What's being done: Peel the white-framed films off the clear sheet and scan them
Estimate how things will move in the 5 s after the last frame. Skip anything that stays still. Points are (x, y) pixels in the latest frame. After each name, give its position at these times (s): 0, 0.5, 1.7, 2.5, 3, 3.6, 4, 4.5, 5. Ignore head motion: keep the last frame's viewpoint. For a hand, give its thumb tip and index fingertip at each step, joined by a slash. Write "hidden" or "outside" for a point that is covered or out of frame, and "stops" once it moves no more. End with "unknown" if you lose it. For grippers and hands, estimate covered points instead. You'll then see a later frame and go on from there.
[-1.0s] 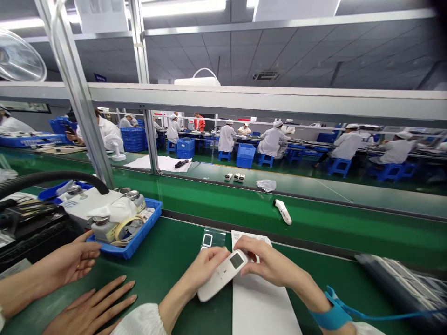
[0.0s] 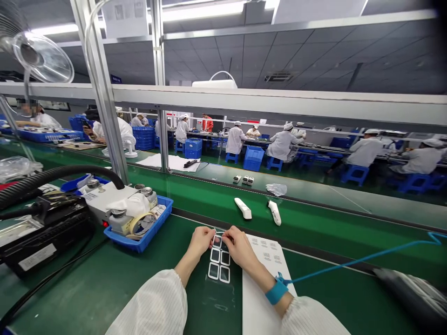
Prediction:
white handheld thermometer: (275, 212) (275, 212) (226, 252) (252, 281) (249, 283) (249, 282) stops
white-framed film: (217, 241) (217, 240) hidden (250, 257) (247, 258) (243, 256) stops
left hand: (217, 228)/(216, 237) (218, 228)/(215, 238) (227, 232)/(232, 239) (240, 253)/(254, 274) (240, 253)/(253, 274) (241, 254)/(248, 271) (241, 254)/(246, 269) stops
right hand: (226, 236)/(224, 242) (224, 239)/(223, 246) (238, 269)/(227, 255) (256, 248)/(261, 258) (253, 248)/(252, 258) (264, 242)/(258, 243) (254, 248)/(251, 250) (254, 246)/(252, 250) (258, 238)/(258, 243)

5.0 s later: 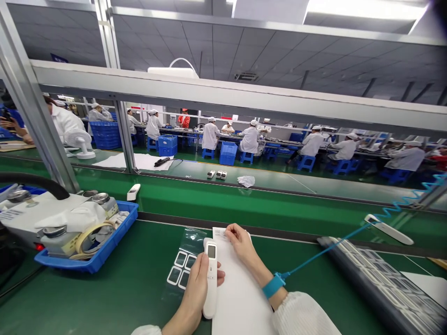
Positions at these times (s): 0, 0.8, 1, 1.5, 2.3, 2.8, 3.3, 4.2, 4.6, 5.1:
white handheld thermometer: (210, 278) (206, 269) (207, 268) (209, 269) (206, 273) (207, 277) (205, 271) (198, 214) (196, 202) (196, 202)
white-framed film: (212, 251) (210, 247) (210, 247) (210, 248) (212, 251) (216, 255) (220, 261) hidden hidden hidden
left hand: (209, 250)/(217, 260) (214, 266)/(216, 251) (215, 265)/(216, 252) (215, 257)/(216, 252) (217, 255)/(216, 253) (221, 257)/(221, 267) (215, 254)/(216, 270) (186, 237)/(182, 245) (184, 233)/(180, 242) (184, 233)/(180, 242)
right hand: (228, 231)/(228, 235) (214, 241)/(214, 249) (214, 241)/(214, 248) (214, 240)/(214, 247) (210, 244)/(204, 241) (217, 237)/(209, 242) (216, 241)/(214, 254) unknown

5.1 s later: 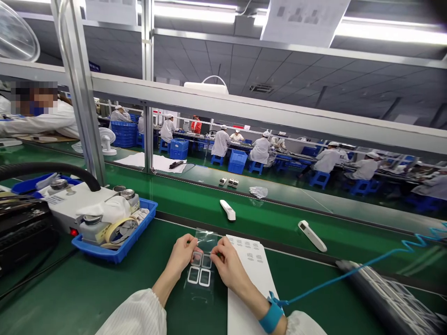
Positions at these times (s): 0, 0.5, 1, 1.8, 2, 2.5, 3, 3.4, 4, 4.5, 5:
white handheld thermometer: (312, 235) (297, 227) (262, 227) (239, 282) (242, 283) (242, 286) (239, 286) (236, 284) (250, 287) (249, 284) (245, 284)
short clear sheet of white-framed films: (200, 269) (202, 264) (209, 265) stops
white-framed film: (207, 262) (297, 212) (281, 217) (244, 255) (239, 260) (238, 262) (235, 263) (232, 259) (239, 264) stops
left hand: (201, 237)/(195, 245) (196, 236)/(195, 238) (217, 242)/(215, 239) (224, 255)/(237, 277) (226, 257)/(239, 280) (228, 261)/(240, 284) (229, 261)/(239, 284) (232, 261)/(236, 280) (249, 270)/(244, 281) (249, 269)/(243, 281) (248, 268)/(244, 276)
right hand: (213, 254)/(213, 262) (287, 231)/(293, 218) (267, 234)/(280, 222) (251, 247)/(252, 257) (246, 251)/(246, 260) (244, 253)/(245, 261) (242, 254)/(240, 264) (248, 260)/(236, 256) (264, 255)/(260, 255) (262, 252)/(262, 256) (266, 254)/(264, 258)

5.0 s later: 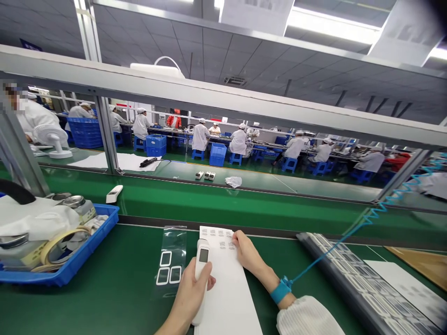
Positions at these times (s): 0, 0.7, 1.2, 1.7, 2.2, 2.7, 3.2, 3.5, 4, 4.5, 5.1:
white handheld thermometer: hidden hidden (193, 275) (194, 273) (192, 276) hidden hidden hidden (234, 206) (234, 246) (234, 246)
stack of white sticker sheets: (224, 279) (224, 279) (224, 279) (224, 279) (224, 279) (224, 279) (224, 279) (224, 279) (224, 279) (226, 305) (245, 309)
white-framed film: (203, 255) (200, 250) (202, 253) (202, 253) (201, 254) (205, 258) (203, 262) (209, 271) hidden hidden hidden
left hand: (213, 258)/(212, 266) (213, 267)/(208, 263) (211, 271)/(208, 258) (212, 264)/(209, 260) (207, 258)/(208, 263) (210, 261)/(212, 266) (200, 254)/(208, 275) (202, 256)/(204, 275) (180, 243)/(182, 240) (202, 259)/(198, 244) (203, 255)/(200, 246)
right hand: (236, 239)/(234, 244) (232, 233)/(234, 238) (207, 249)/(208, 255) (207, 246)/(208, 254) (206, 247)/(208, 256) (204, 247)/(202, 242) (206, 258)/(199, 248) (214, 277)/(210, 265) (237, 210)/(241, 210) (241, 270)/(239, 253) (244, 265)/(239, 254)

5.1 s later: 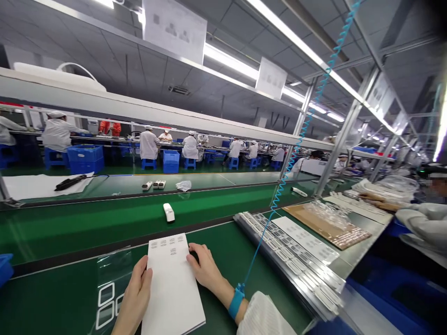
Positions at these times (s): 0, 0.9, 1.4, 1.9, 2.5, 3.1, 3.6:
long clear strip of white-framed films: hidden hidden (280, 250) (218, 282) (149, 321) (148, 333) (146, 329)
thin white backing strip: hidden hidden hidden hidden (161, 299) (163, 302) (148, 285)
left hand: (148, 264)/(147, 258) (90, 266)/(87, 259) unknown
right hand: (190, 256)/(186, 249) (255, 225)/(260, 220) (256, 226)/(259, 221) (205, 231)/(209, 234) (162, 253)/(166, 261) (159, 270)/(167, 274) (163, 263)/(162, 263)

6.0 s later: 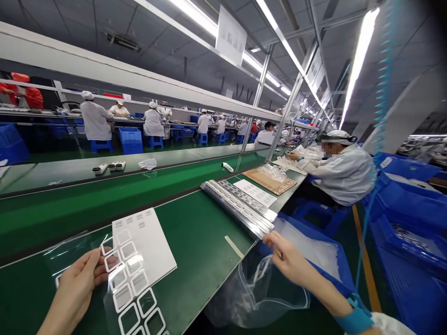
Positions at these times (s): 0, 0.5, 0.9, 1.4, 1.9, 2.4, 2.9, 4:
short clear sheet of white-framed films: (77, 253) (77, 253) (77, 253) (71, 272) (80, 254) (82, 247) (91, 249) (95, 262)
long clear strip of white-framed films: (132, 293) (116, 303) (22, 333) (53, 299) (64, 297) (50, 298) stops
left hand: (103, 252)/(110, 249) (81, 256)/(89, 252) outside (13, 230)/(27, 235) (32, 235)/(31, 232) (83, 235)/(92, 244) (81, 231)/(85, 242) (73, 243)/(72, 245)
right hand: (273, 254)/(267, 250) (250, 256)/(253, 263) unknown

